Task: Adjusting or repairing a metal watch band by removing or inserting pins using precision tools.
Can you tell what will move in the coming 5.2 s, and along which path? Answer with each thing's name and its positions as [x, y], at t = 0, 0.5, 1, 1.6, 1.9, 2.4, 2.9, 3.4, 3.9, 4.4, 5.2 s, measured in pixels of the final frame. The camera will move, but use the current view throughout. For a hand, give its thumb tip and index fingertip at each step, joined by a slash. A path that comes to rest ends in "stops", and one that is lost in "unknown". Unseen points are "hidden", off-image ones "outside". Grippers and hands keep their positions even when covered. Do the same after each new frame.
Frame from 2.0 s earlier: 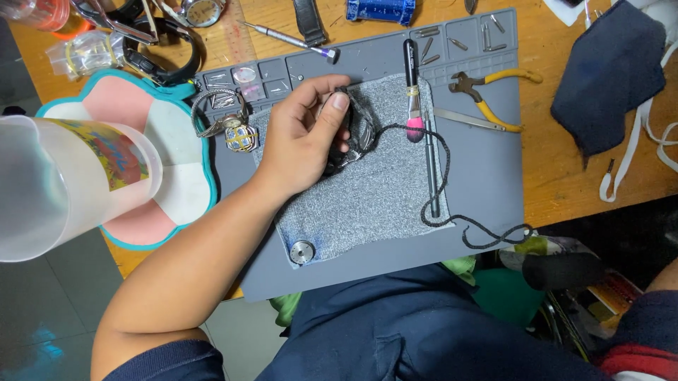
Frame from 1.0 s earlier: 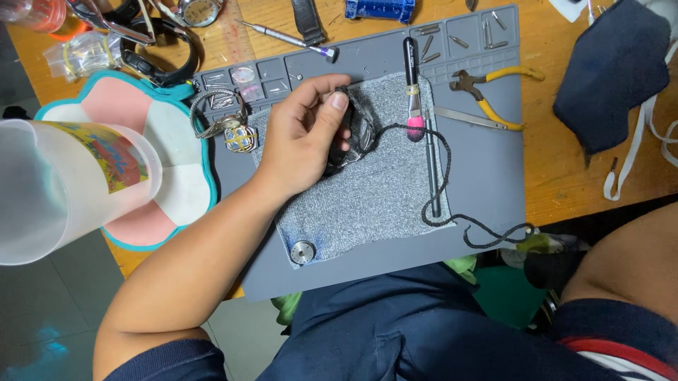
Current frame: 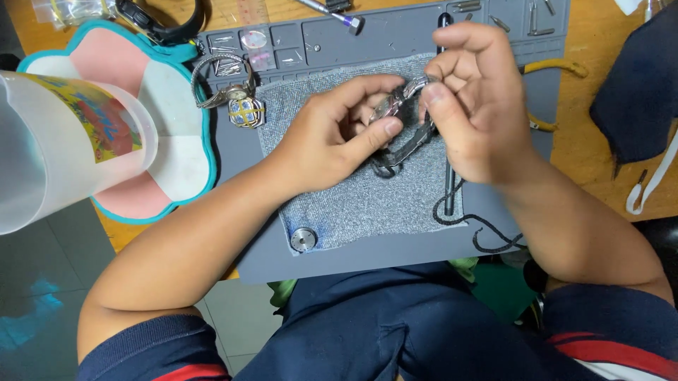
dark metal-band wristwatch: [400, 125] [403, 135] [377, 125] [369, 148] [348, 122] [350, 119] [366, 126] [382, 146] [373, 136] [368, 132] [386, 143]
black cord: [443, 201] [442, 202] [475, 127] [449, 161] [434, 179] [409, 211] [411, 172] [416, 165] stops
left hand: [396, 127]/[400, 85] [380, 121]/[394, 85] [368, 107]/[391, 83] [363, 134]/[392, 107] [330, 86]/[357, 61] [330, 98]/[339, 52] [357, 136]/[365, 79] [376, 139]/[393, 88] [362, 112]/[384, 78] [360, 96]/[382, 69] [386, 122]/[399, 84]
right hand: [428, 88]/[439, 41] [422, 114]/[395, 77] [561, 68]/outside unknown

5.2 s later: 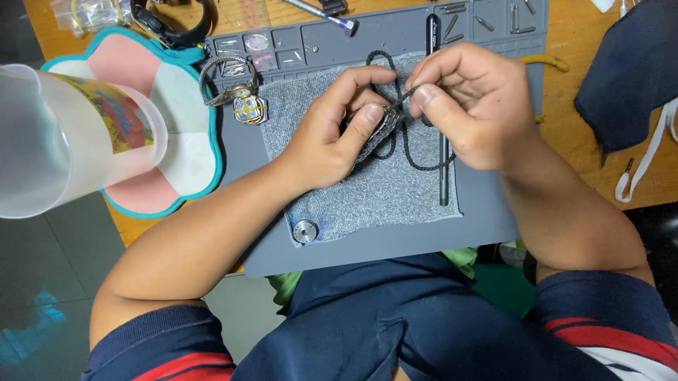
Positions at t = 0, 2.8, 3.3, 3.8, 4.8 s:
dark metal-band wristwatch: [379, 131] [358, 125] [368, 111] [371, 119] [353, 86]
black cord: [409, 157] hidden [503, 105] [566, 106] [565, 100]
left hand: [379, 110]/[390, 78] [342, 83]/[374, 72] [358, 89]/[360, 54] [378, 111]/[372, 71] [311, 53]/[322, 28]

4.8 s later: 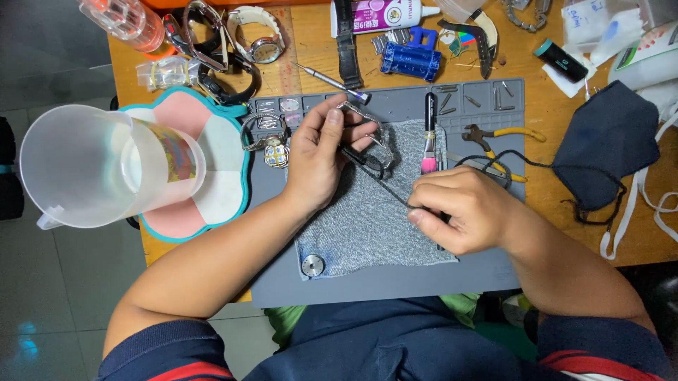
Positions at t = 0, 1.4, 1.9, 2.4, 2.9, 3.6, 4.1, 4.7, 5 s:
dark metal-band wristwatch: [366, 141] [379, 186] [384, 177] [374, 156] [382, 157] [387, 180] [396, 187] [393, 180] [384, 173]
left hand: [334, 115]/[344, 97] [392, 196]/[393, 173] [389, 191]/[388, 185] [368, 156]/[378, 158] [375, 160]/[387, 161] [394, 188]/[399, 178] [402, 201]/[398, 166] [397, 192]/[392, 153] [392, 184]/[387, 143]
right hand: [410, 211]/[417, 222] [402, 191]/[389, 183] [410, 169]/[399, 164] [407, 181]/[408, 180] [400, 176]/[399, 170] [419, 174]/[412, 142] [409, 185]/[398, 171] [412, 188]/[397, 154] [461, 187]/[436, 133]

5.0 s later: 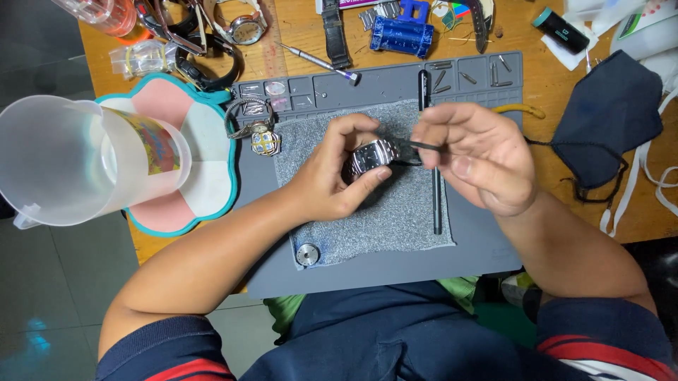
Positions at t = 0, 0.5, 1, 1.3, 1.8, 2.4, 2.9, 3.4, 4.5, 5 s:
dark metal-band wristwatch: [374, 157] [352, 127] [338, 119] [353, 138] [360, 130] [378, 145] [397, 157] [393, 158] [369, 147] [355, 133]
black cord: [535, 141] [549, 95] [538, 95] [552, 139] [551, 128] [556, 126] [558, 130] [554, 119] [548, 92] [539, 125]
left hand: [383, 168]/[376, 125] [361, 129]/[341, 92] [346, 123]/[322, 87] [366, 149]/[350, 107] [361, 139]/[354, 98] [367, 154]/[371, 105] [390, 172]/[396, 115] [384, 169]/[390, 127] [378, 142]/[378, 134] [352, 121]/[355, 116]
right hand: [454, 169]/[428, 112] outside/[642, 175] [649, 139]/[654, 173] [419, 174]/[427, 106] [404, 150]/[393, 144] [423, 140]/[416, 117] [401, 157]/[393, 134] [422, 153]/[384, 118] [603, 187]/outside unknown

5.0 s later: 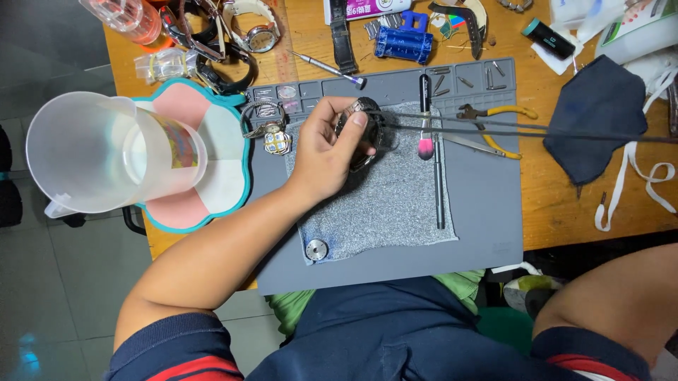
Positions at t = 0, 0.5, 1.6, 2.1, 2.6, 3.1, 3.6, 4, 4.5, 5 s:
dark metal-band wristwatch: [362, 129] [357, 126] [373, 139] [383, 143] [377, 148] [377, 147] [371, 148] [371, 151] [377, 149] [375, 146]
black cord: [530, 120] [523, 152] [533, 116] [533, 116] [533, 116] [533, 116] [521, 119] [520, 125] [525, 125] [530, 124]
left hand: [360, 118]/[362, 114] [352, 115]/[357, 103] [374, 137]/[381, 110] [378, 135]/[385, 113] [381, 130]/[383, 115] [377, 126]/[378, 118] [372, 123]/[371, 124] [376, 126]/[373, 127] [378, 131]/[378, 135] [376, 132]/[378, 127]

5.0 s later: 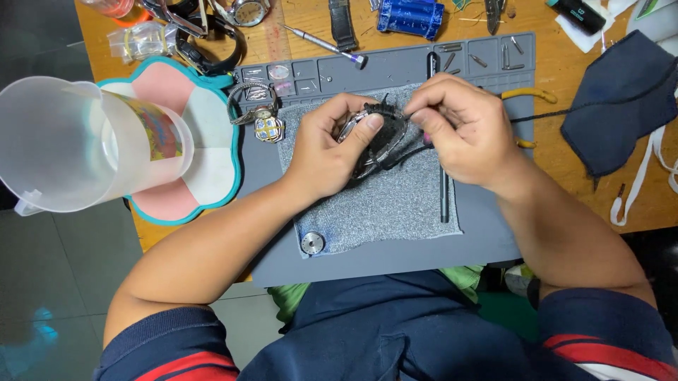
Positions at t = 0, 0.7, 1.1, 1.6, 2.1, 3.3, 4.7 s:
dark metal-band wristwatch: [376, 135] [364, 127] [375, 130] [388, 132] [386, 140] [384, 135] [377, 134]
black cord: [556, 112] [557, 109] [558, 112] [575, 110] [576, 114] [587, 110] [570, 113]
left hand: [378, 120]/[379, 114] [363, 105]/[365, 95] [380, 119]/[378, 102] [383, 123]/[387, 107] [383, 123]/[387, 115] [387, 131]/[391, 110] [388, 129]/[388, 111]
right hand: [418, 109]/[408, 113] [465, 81]/[459, 75] [385, 153]/[400, 97] [411, 125]/[398, 116] [402, 115]/[395, 116] [402, 135]/[393, 88] [538, 54]/[458, 63]

